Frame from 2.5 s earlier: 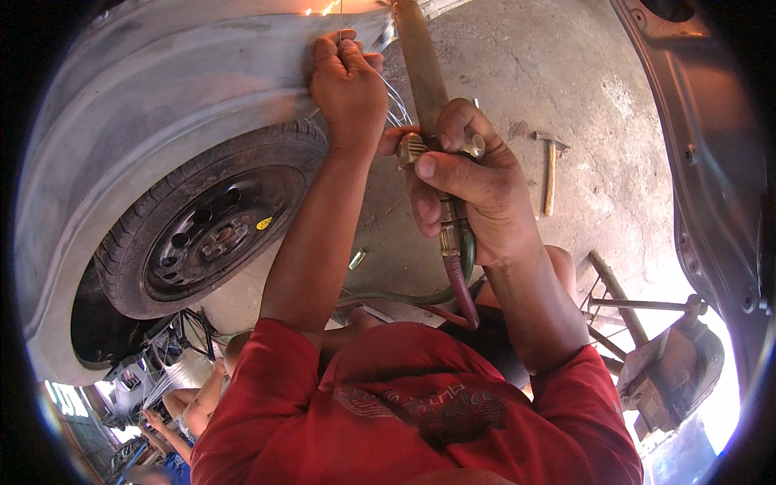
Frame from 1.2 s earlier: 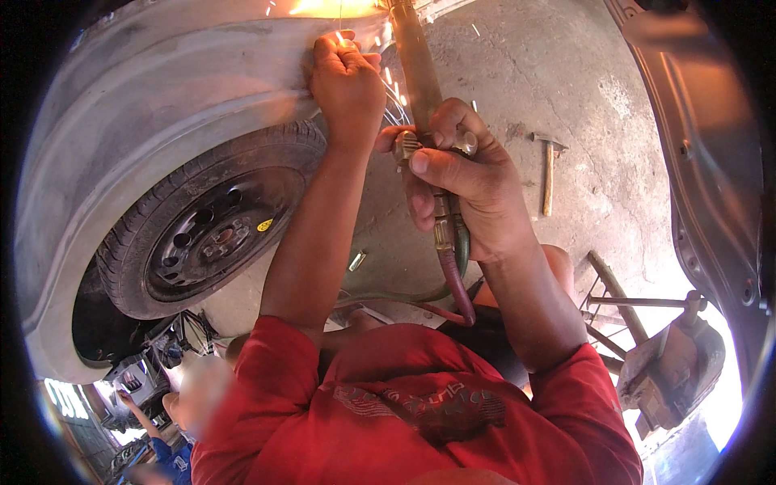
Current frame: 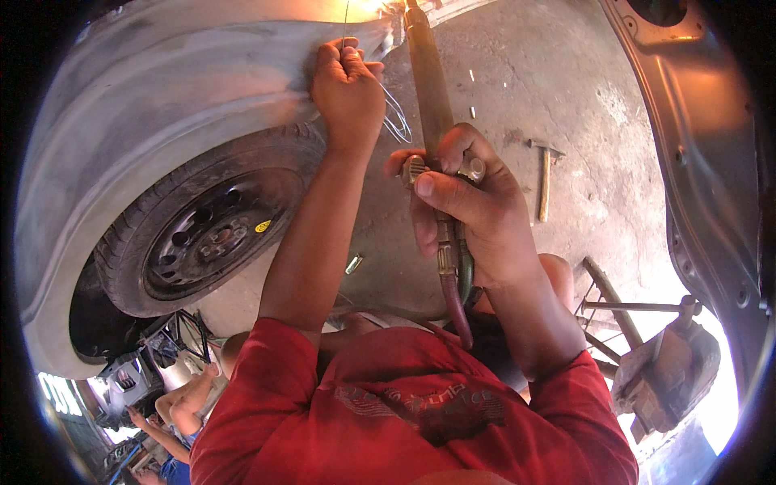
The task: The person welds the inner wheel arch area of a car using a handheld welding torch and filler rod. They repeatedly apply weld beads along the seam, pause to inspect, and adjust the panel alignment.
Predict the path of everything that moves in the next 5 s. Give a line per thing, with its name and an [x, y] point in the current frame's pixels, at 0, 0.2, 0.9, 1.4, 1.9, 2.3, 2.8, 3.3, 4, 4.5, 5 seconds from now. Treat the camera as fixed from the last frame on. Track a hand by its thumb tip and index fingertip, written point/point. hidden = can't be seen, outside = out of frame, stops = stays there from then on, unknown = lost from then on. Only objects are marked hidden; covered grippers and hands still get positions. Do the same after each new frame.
brass gas welding torch: [438, 139] [431, 135] [427, 126] [426, 126] [424, 125] [425, 127] [425, 128] [425, 130] [425, 126] [426, 128] [434, 131]
right hand: [422, 181]/[447, 165] [417, 171]/[441, 157] [412, 162]/[437, 150] [413, 162]/[438, 151] [412, 163]/[432, 151] [412, 165]/[437, 153] [414, 167]/[438, 155] [411, 171]/[435, 153] [414, 165]/[438, 153] [413, 167]/[437, 156] [421, 177]/[449, 163]

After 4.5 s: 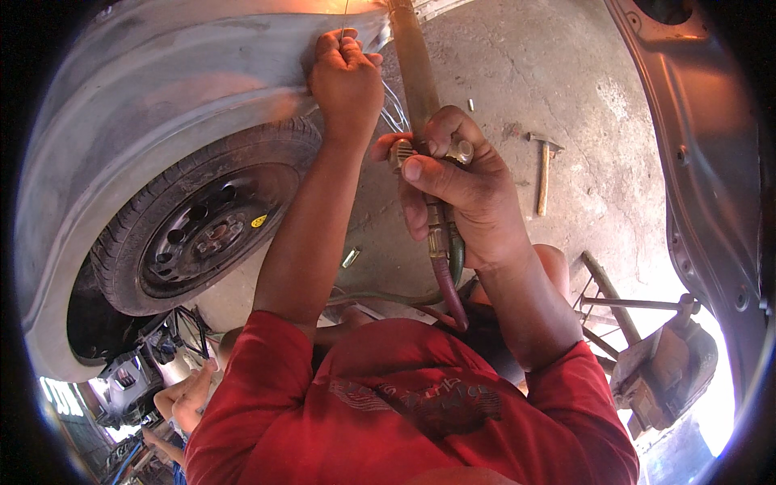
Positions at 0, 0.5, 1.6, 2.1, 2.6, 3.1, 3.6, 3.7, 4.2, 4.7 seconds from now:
brass gas welding torch: [424, 122] [432, 125] [447, 153] stops
thin looped filler wire: [382, 90] [383, 90] [380, 123] [377, 128] [380, 128] stops
left hand: [346, 39]/[356, 36] [347, 39]/[356, 36] [351, 59]/[358, 60] [351, 63]/[361, 65] stops
right hand: [411, 163]/[436, 151] [419, 173]/[448, 159] [431, 235]/[459, 214] [431, 237]/[454, 216] [434, 234]/[456, 216] [434, 233]/[457, 215] [435, 232]/[457, 214] [434, 232]/[457, 214] [430, 228]/[459, 211] [431, 226]/[460, 209]

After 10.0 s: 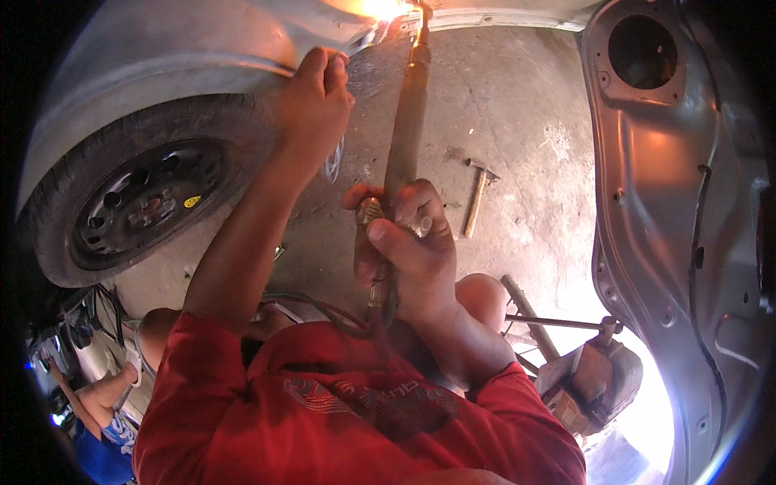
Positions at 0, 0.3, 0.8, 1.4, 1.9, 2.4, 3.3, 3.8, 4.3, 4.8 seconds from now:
brass gas welding torch: [403, 158] [373, 187] [331, 195] [301, 232] [308, 227] [318, 220] [325, 221] [324, 221] [329, 223] [330, 222]
thin looped filler wire: [339, 139] [337, 189] [312, 199] hidden hidden hidden hidden hidden hidden hidden
wooden-handled hammer: [477, 195] [477, 195] [477, 195] [472, 191] [494, 80] [430, 16] [418, 8] [417, 9] [439, 18] [417, 10]
left hand: [338, 65]/[343, 65] [375, 125]/[371, 122] [354, 158]/[352, 155] [304, 215]/[303, 201] [318, 204]/[316, 194] [326, 210]/[323, 188] [332, 206]/[329, 186] [333, 206]/[330, 186] [339, 208]/[334, 187] [341, 205]/[333, 199]
right hand: [374, 223]/[399, 215] [340, 233]/[357, 226] [314, 267]/[311, 232] [460, 196]/[468, 198] [460, 93]/[489, 81] [430, 63]/[442, 15] [420, 54]/[431, 5] [416, 53]/[440, 14] [423, 66]/[430, 41] [419, 49]/[433, 5]

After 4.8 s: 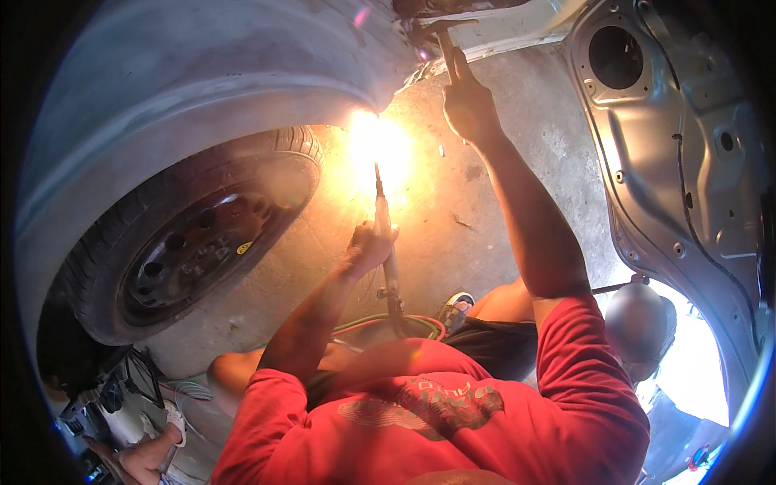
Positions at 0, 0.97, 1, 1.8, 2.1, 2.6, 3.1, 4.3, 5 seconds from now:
brass gas welding torch: [387, 249] [384, 252] [385, 251] [415, 227] [424, 221] [454, 212] [466, 196] [481, 182] [480, 179]
thin looped filler wire: hidden hidden hidden [385, 236] [391, 238] [285, 337] hidden [398, 92] [396, 84]
wooden-handled hammer: [449, 55] [453, 73] [458, 81] [449, 244] [449, 244] [449, 244] hidden hidden hidden
left hand: [396, 231]/[384, 228] [393, 230]/[377, 217] [396, 226]/[381, 220] [418, 185]/[402, 196] [430, 188]/[415, 198] [332, 297]/[331, 248] [321, 319]/[315, 291] [416, 103]/[395, 78] [411, 93]/[394, 73]
right hand: [451, 87]/[457, 48] [453, 102]/[463, 61] [459, 113]/[470, 74] [412, 278]/[420, 237] [415, 268]/[417, 245] [450, 245]/[447, 244] [465, 223]/[467, 225] [507, 211]/[500, 209] [503, 206]/[496, 208]

